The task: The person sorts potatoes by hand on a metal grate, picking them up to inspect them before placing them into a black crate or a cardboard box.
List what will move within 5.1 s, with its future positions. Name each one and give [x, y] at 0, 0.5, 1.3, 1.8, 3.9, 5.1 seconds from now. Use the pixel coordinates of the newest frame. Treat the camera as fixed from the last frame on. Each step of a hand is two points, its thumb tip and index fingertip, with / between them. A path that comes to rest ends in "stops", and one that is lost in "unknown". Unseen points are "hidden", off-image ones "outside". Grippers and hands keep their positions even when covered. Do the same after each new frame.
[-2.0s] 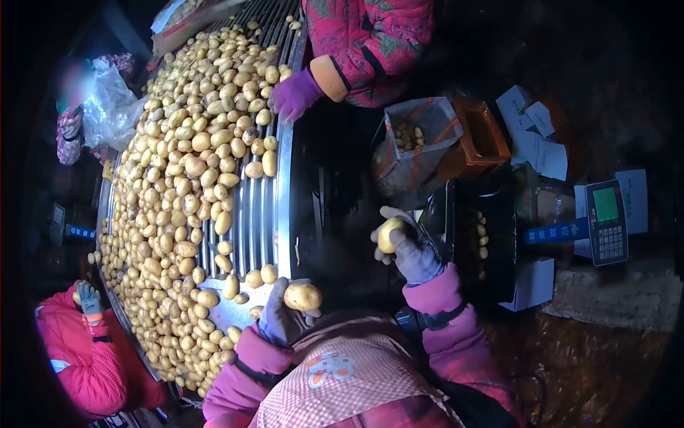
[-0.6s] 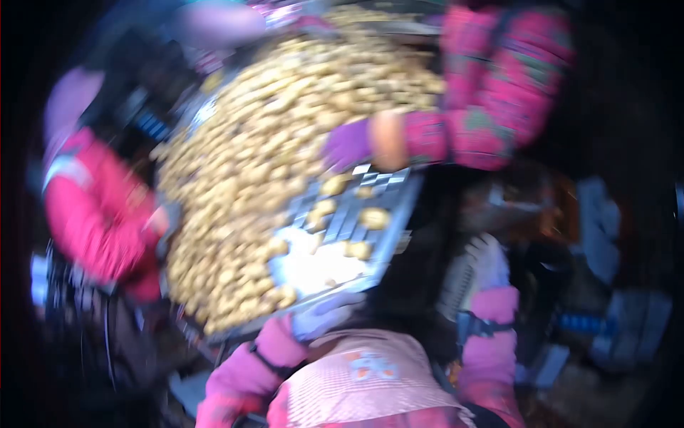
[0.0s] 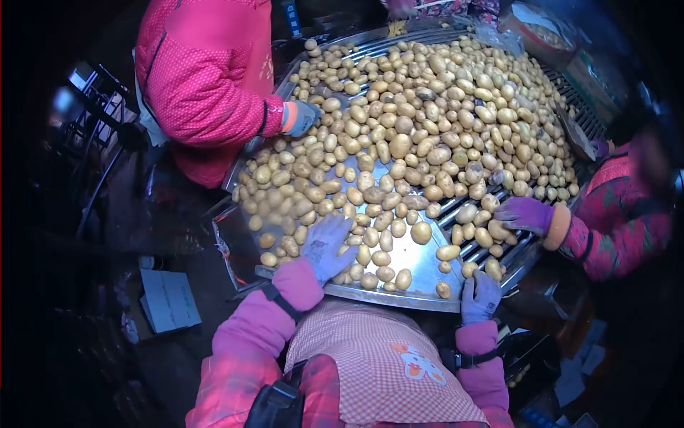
handful of potatoes: hidden hidden [428, 244] [444, 271] [476, 273] hidden
left hand: [356, 249]/[353, 222] [388, 206]/[390, 190] [333, 238]/[328, 207] [371, 242]/[384, 216] [424, 258]/[428, 246] [433, 304]/[442, 280]
right hand: [470, 280]/[477, 272] [469, 271]/[476, 264] [415, 243]/[424, 239] [464, 250]/[446, 247] [493, 273]/[476, 267] [531, 337]/[534, 334]

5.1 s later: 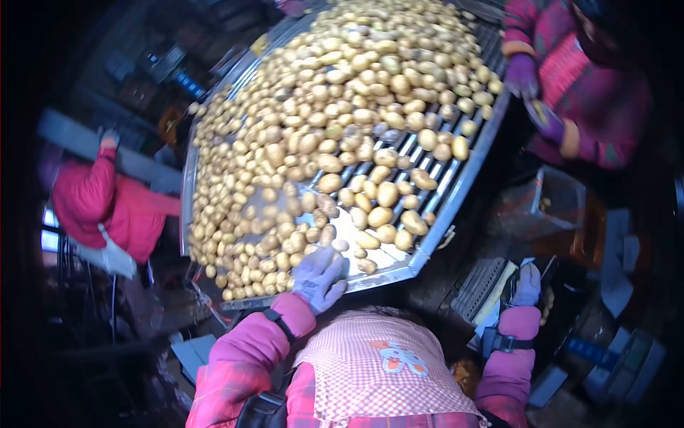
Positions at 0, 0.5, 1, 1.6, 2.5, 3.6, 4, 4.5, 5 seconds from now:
handful of yellow potatoes: hidden hidden hidden [379, 199] [389, 207] [332, 214] [305, 231] [366, 247] [473, 276]
oval tan potato: hidden hidden hidden hidden hidden [292, 202] [297, 221] [339, 238] [462, 259]
left hand: [345, 286]/[343, 259] [281, 280]/[272, 259] [301, 252]/[303, 227] [279, 265]/[278, 241] [316, 253]/[321, 238] [279, 203]/[296, 190] [284, 223]/[303, 205] [325, 234]/[340, 225] [378, 270]/[382, 245]
right hand: [523, 272]/[526, 267] [347, 226]/[355, 203] [384, 221]/[393, 202] [377, 212]/[387, 188] [374, 218]/[393, 188] [344, 201]/[329, 196] [318, 242]/[305, 210] [393, 231]/[350, 231] [500, 274]/[470, 257]

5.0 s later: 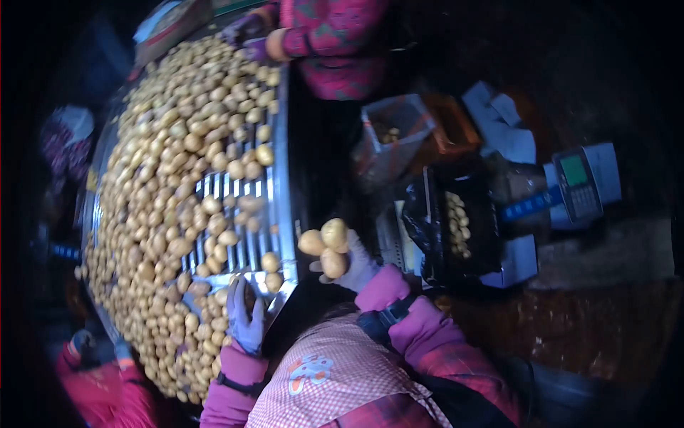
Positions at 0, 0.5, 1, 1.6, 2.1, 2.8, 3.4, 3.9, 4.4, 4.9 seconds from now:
handful of yellow potatoes: [333, 248] [465, 256] hidden hidden hidden hidden hidden hidden hidden hidden
oval tan potato: [312, 243] [455, 265] hidden hidden hidden hidden hidden hidden hidden hidden
oblong yellow potato: hidden hidden hidden hidden hidden hidden hidden hidden [170, 368] [183, 395]
left hand: [262, 303]/[246, 282] [283, 309]/[265, 284] [288, 305]/[266, 283] [214, 317]/[194, 295] [188, 328]/[170, 315] [226, 391]/[206, 378] [206, 392]/[191, 383] [172, 359]/[170, 359] [161, 373]/[164, 357] [185, 392]/[176, 377]
right hand: [353, 229]/[321, 235] [468, 256]/[464, 253] [461, 151]/[455, 150] [260, 254]/[257, 242] [261, 250]/[261, 241] [201, 298]/[195, 285] [206, 298]/[209, 273] [199, 285]/[206, 275] [160, 358]/[166, 355] [180, 319]/[166, 303]

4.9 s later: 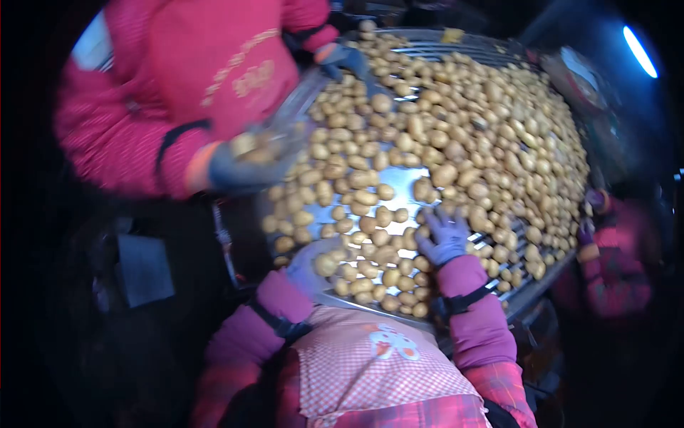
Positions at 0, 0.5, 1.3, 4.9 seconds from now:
oblong yellow potato: [327, 263] [426, 286] [438, 298] [515, 369]
left hand: [343, 273]/[349, 247] [412, 264]/[422, 244] [399, 245]/[407, 220] [528, 370]/[522, 369]
right hand: [419, 236]/[428, 212] [414, 275]/[414, 252] [437, 273]/[433, 258] [513, 367]/[514, 355]

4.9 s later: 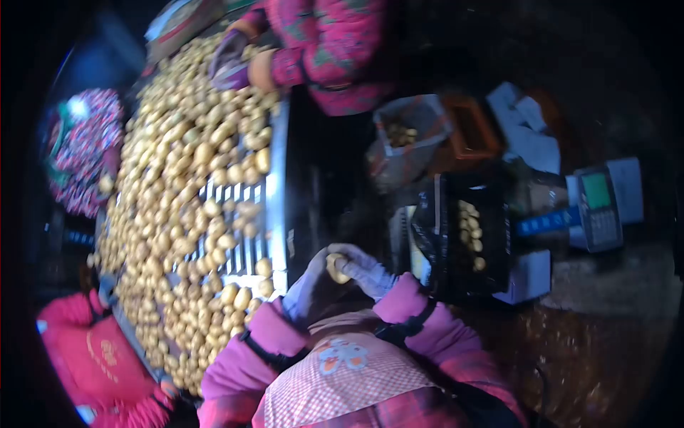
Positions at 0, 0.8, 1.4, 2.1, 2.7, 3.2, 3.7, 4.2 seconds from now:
left hand: [326, 263]/[348, 251] [295, 283]/[312, 279] [211, 343]/[201, 328] [191, 370]/[175, 360] [198, 374]/[190, 366] [193, 369]/[188, 365] [200, 376]/[188, 366] [204, 377]/[192, 366]
right hand: [340, 264]/[331, 249] [465, 219]/[453, 218] [250, 276]/[243, 263] [247, 273]/[247, 263] [252, 267]/[253, 256] [208, 347]/[189, 325] [213, 358]/[194, 342] [209, 359]/[196, 344]

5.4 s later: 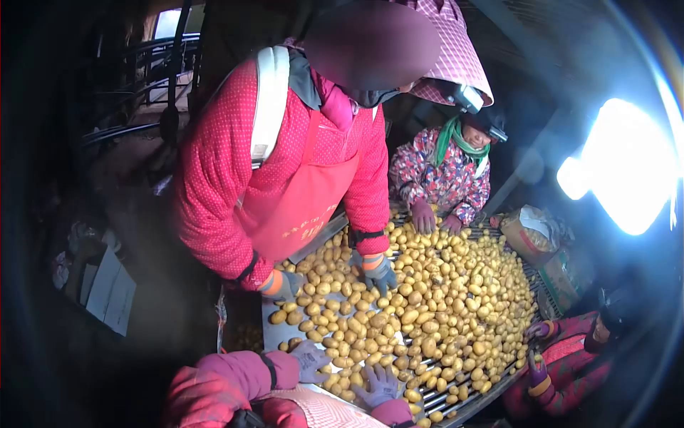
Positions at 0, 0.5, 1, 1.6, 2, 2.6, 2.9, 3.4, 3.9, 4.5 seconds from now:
left hand: [327, 376]/[327, 361] [344, 380]/[355, 360] [331, 381]/[337, 358] [324, 371]/[322, 348] [327, 378]/[327, 351] [326, 364]/[322, 342] [326, 371]/[329, 349] [344, 388]/[352, 370] [339, 382]/[346, 363] [341, 379]/[349, 362]
right hand: [351, 389]/[365, 366] [353, 390]/[366, 368] [357, 387]/[367, 371] [349, 369]/[357, 345] [378, 388]/[396, 369] [346, 374]/[358, 347] [365, 368]/[366, 356] [385, 408]/[394, 399] [395, 416]/[398, 412] [409, 373]/[416, 363]

